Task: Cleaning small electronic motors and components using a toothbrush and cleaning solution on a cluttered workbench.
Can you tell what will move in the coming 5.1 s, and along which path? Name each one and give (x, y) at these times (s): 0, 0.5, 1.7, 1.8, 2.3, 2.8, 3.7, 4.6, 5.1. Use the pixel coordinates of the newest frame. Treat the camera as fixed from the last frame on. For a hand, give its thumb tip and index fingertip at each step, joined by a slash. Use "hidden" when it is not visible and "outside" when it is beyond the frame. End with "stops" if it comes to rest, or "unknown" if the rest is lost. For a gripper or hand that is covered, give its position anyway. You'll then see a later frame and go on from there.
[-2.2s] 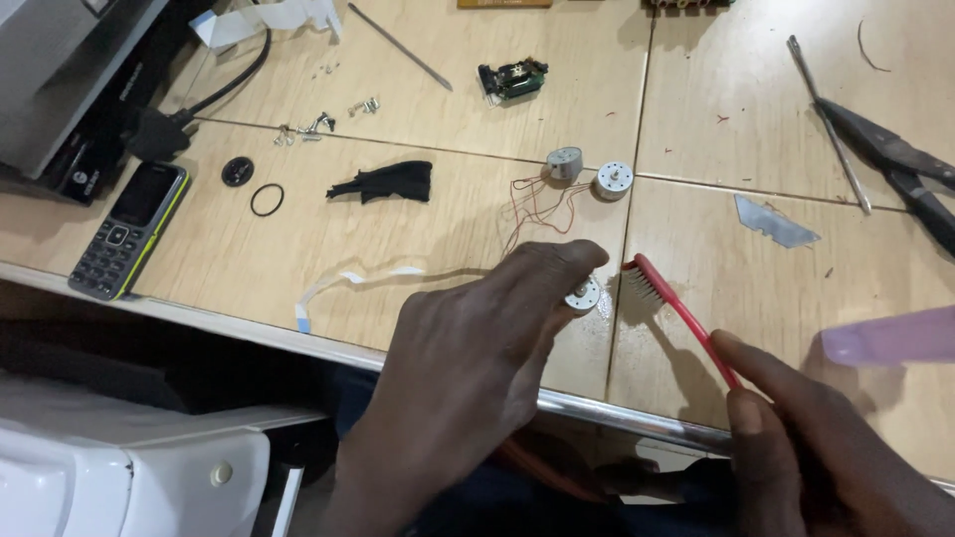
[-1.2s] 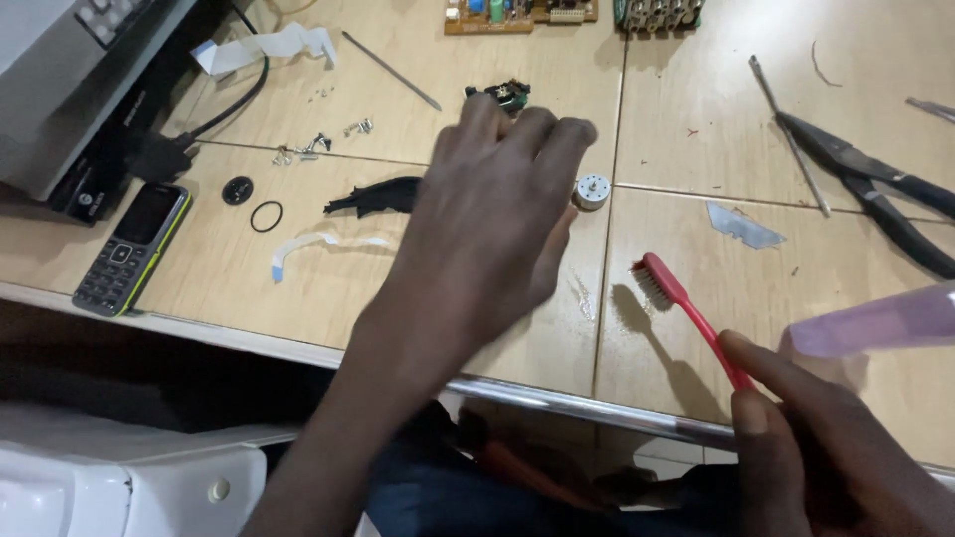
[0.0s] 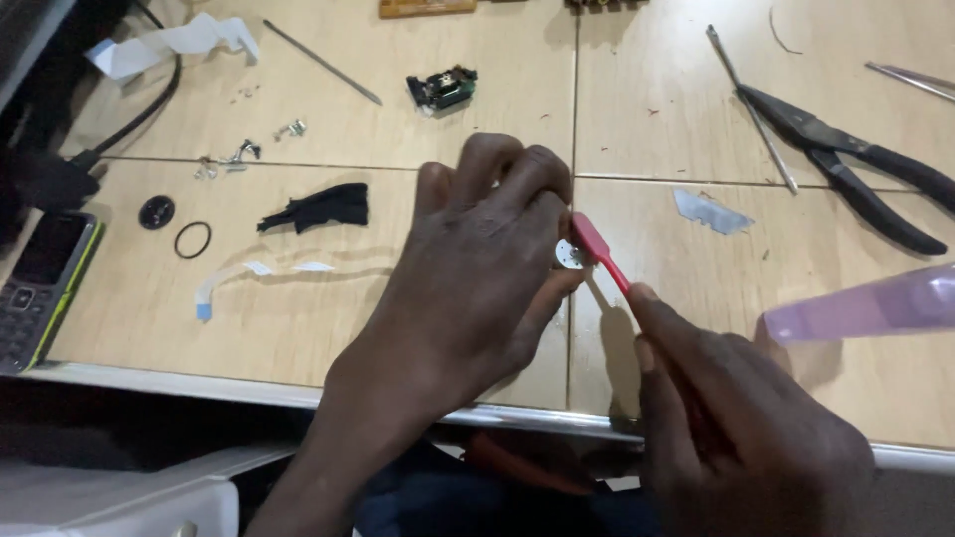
red toothbrush: (619, 277) (635, 322) (663, 291) (659, 290) (617, 278) (638, 313) hidden (704, 322) (715, 294)
small round silver motor: (570, 254) (577, 255) (573, 249) (574, 250) (581, 249) (581, 259) (578, 258) (578, 259) (607, 227)
left hand: (583, 289)/(556, 251) (579, 292)/(554, 255) (581, 289)/(545, 248) (586, 292)/(543, 248) (568, 286)/(562, 244) (565, 303)/(557, 250) (553, 293)/(554, 252) (564, 286)/(552, 249) (598, 260)/(602, 217)
right hand: (656, 374)/(642, 293) (663, 411)/(646, 322) (701, 377)/(675, 308) (696, 381)/(675, 311) (673, 358)/(630, 282) (696, 365)/(654, 299) unknown

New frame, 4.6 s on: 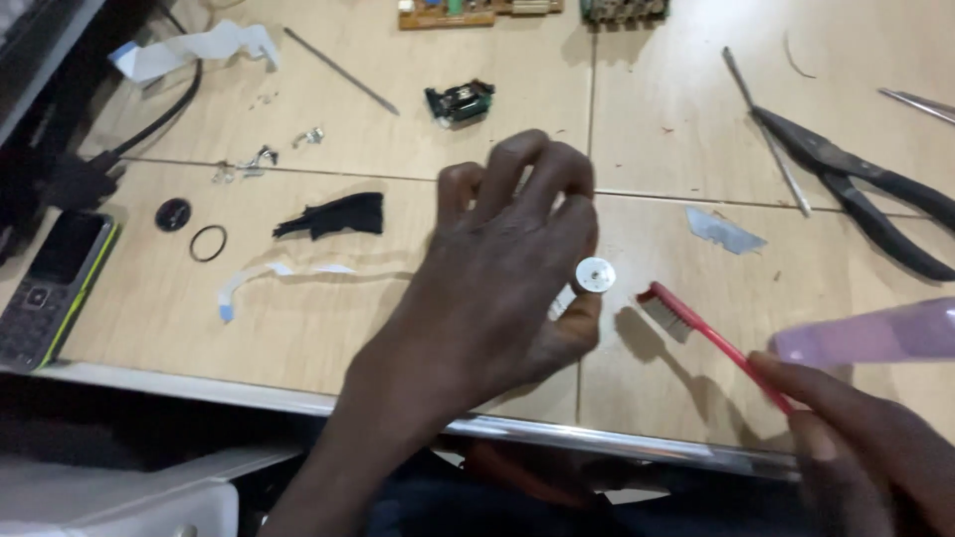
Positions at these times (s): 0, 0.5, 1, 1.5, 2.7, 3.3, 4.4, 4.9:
red toothbrush: (716, 340) (731, 314) (627, 348) (644, 311) (644, 317) (680, 342) (612, 356) (538, 328)
small round silver motor: (595, 274) (620, 245) (579, 243) (565, 242) (490, 223) (467, 236) (468, 227) (465, 239)
left hand: (579, 299)/(569, 263) (618, 277)/(624, 236) (581, 275)/(565, 229) (567, 269)/(551, 228) (488, 255)/(482, 177) (469, 257)/(473, 203) (451, 227)/(464, 228) (442, 212)/(428, 288)
right hand: (802, 420)/(748, 371) (803, 414)/(761, 339) (682, 443)/(660, 346) (684, 434)/(667, 329) (705, 472)/(680, 343) (689, 413)/(676, 273) (665, 462)/(628, 370) (581, 429)/(545, 355)

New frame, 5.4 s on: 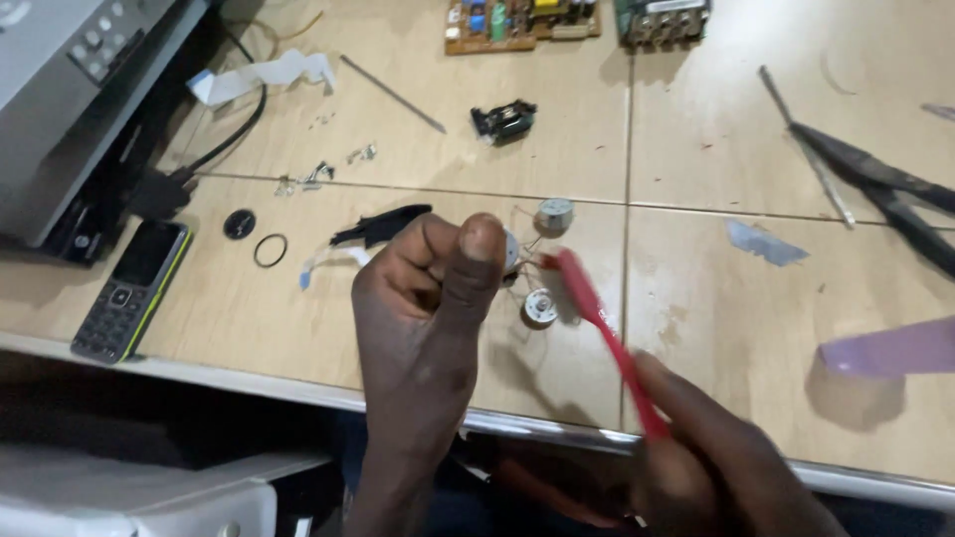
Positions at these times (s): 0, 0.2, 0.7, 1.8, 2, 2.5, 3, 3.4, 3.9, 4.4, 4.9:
red toothbrush: (615, 346) (557, 299) (543, 398) (738, 285) (740, 282) (729, 279) (722, 276) (721, 279) (711, 282) (585, 281) (627, 339)
small round silver motor: (507, 251) (503, 252) (494, 255) (605, 302) (610, 296) stops
small round silver motor: (555, 215) (555, 215) (555, 215) (555, 215) (555, 215) (555, 215) (553, 229) (544, 199) (500, 193) (517, 249) (494, 241)
left hand: (491, 231)/(480, 292) (498, 239)/(496, 284) (478, 232)/(468, 297) (640, 311)/(599, 320) (637, 272)/(622, 267) (545, 248)/(607, 202) (505, 229)/(564, 211) (538, 215)/(540, 193) (508, 206)/(505, 152) (531, 267)/(514, 213) (518, 262)/(505, 214)
right hand: (635, 450)/(604, 366) (603, 400)/(576, 328) (601, 507)/(582, 398) (781, 371)/(766, 299) (783, 368)/(767, 301) (778, 367)/(756, 301) (771, 367)/(754, 302) (765, 368)/(752, 302) (755, 366)/(746, 301) (635, 382)/(612, 312) (699, 428)/(650, 349)

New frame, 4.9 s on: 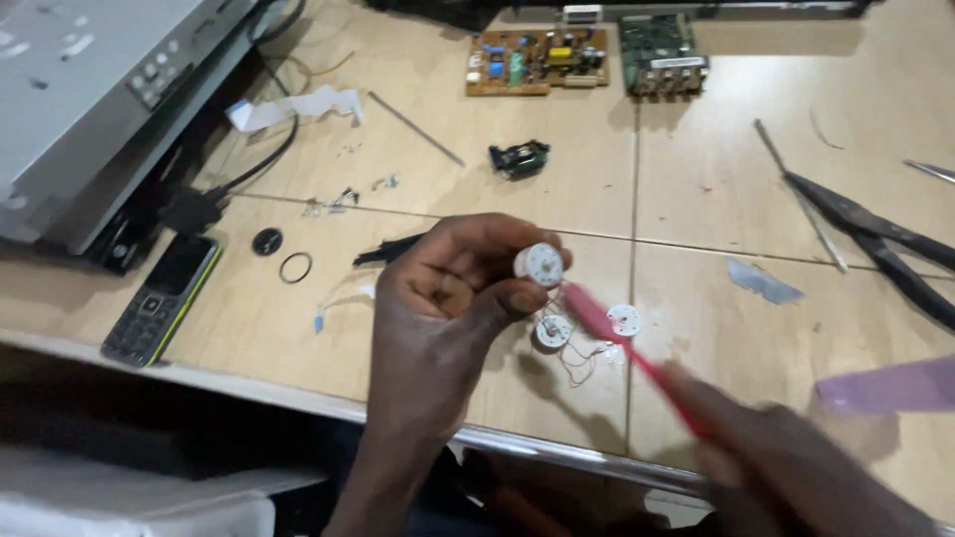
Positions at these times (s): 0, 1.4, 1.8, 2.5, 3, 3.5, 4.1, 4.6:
red toothbrush: (639, 361) (618, 356) (600, 312) (589, 335) (581, 351) (677, 349) (584, 286) (576, 347)
small round silver motor: (540, 265) (534, 265) (542, 280) (520, 261) (514, 270) (519, 253) (514, 265) (509, 270)
left hand: (546, 284)/(534, 240) (538, 281)/(536, 236) (537, 287)/(545, 245) (510, 282)/(515, 228) (515, 291)/(499, 250) (509, 273)/(523, 219) (526, 290)/(527, 233) (527, 296)/(512, 251)
right hand: (707, 448)/(661, 371) (687, 452)/(644, 365) (662, 381)/(631, 336) unknown

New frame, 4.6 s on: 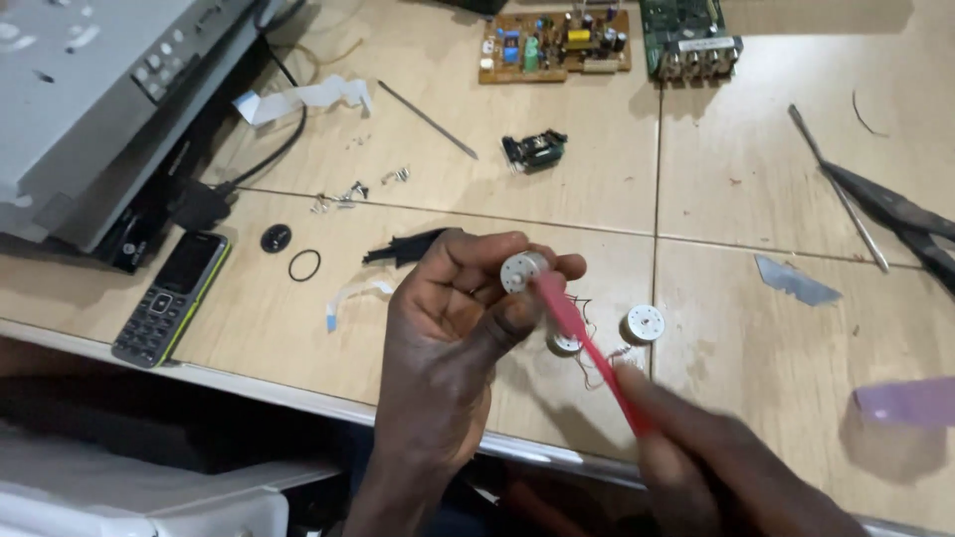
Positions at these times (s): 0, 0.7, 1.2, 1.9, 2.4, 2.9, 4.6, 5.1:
red toothbrush: (594, 354) (638, 358) (704, 370) (642, 371) (667, 401) (742, 403) hidden hidden
small round silver motor: (522, 273) (541, 297) (548, 298) (544, 313) (553, 324) (584, 346) (586, 330) (606, 260)
left hand: (542, 302)/(526, 252) (576, 339)/(532, 279) (579, 336)/(537, 252) (573, 336)/(560, 301) (573, 338)/(562, 303) (604, 377)/(593, 336) (642, 378)/(594, 319) (633, 302)/(632, 265)
right hand: (658, 424)/(618, 363) (703, 443)/(662, 378) (771, 492)/(721, 384) (717, 465)/(670, 383) (742, 493)/(697, 399) (819, 520)/(761, 415) unknown

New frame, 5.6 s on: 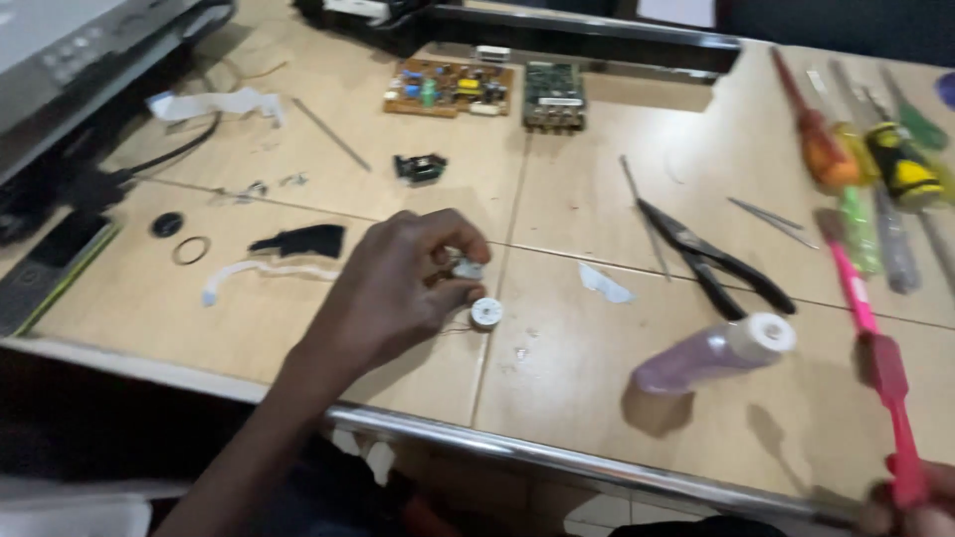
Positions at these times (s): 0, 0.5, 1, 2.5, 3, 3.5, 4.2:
bottle of purple cleaning solution: (713, 354) (713, 354) outside hidden hidden hidden hidden
black cloth scrap: (303, 240) (303, 240) (303, 240) (303, 240) (326, 238) (396, 269) (518, 325)
left hand: (481, 292)/(481, 268) (488, 255)/(472, 241) (409, 272)/(406, 270) (271, 244)/(273, 232) (318, 237)/(316, 233) (554, 382)/(563, 366) (502, 319)/(480, 297)

